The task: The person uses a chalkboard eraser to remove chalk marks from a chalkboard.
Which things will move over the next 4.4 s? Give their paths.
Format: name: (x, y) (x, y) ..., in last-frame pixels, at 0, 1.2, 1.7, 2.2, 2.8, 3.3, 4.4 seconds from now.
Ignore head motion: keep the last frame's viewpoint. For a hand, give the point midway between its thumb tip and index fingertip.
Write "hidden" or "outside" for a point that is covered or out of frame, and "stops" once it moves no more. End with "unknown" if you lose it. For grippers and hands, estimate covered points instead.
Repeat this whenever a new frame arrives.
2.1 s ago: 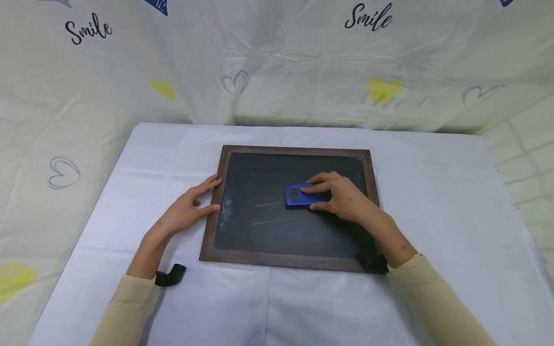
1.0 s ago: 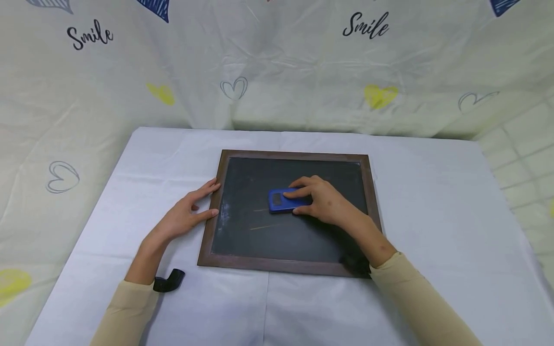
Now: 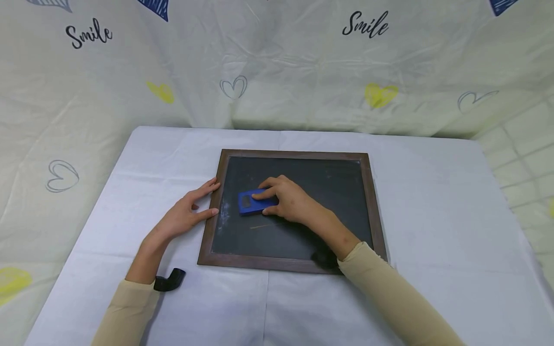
blue chalkboard eraser: (261, 201) (273, 200) (304, 198) (321, 197) (334, 198) (340, 198) (337, 215)
right hand: (264, 205) (278, 204) (309, 202) (327, 202) (342, 203) (347, 203) (345, 221)

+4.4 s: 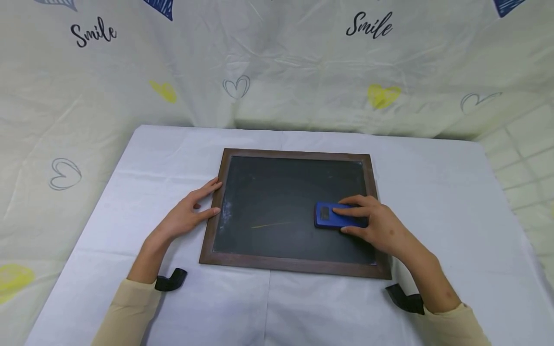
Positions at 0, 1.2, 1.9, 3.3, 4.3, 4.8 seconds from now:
blue chalkboard eraser: (339, 215) (318, 218) (307, 216) (257, 224) (265, 222) (279, 215)
right hand: (347, 221) (323, 223) (313, 221) (260, 229) (270, 226) (283, 220)

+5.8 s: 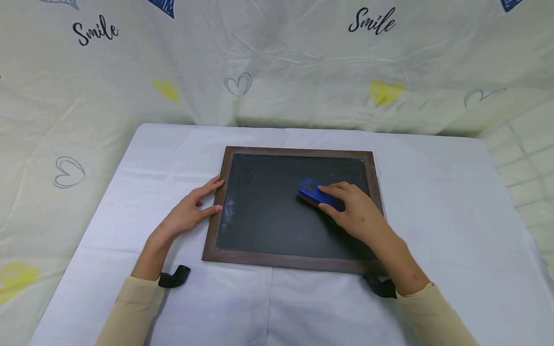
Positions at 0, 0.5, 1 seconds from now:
blue chalkboard eraser: (321, 196) (346, 183) (369, 176)
right hand: (328, 198) (351, 185) (378, 177)

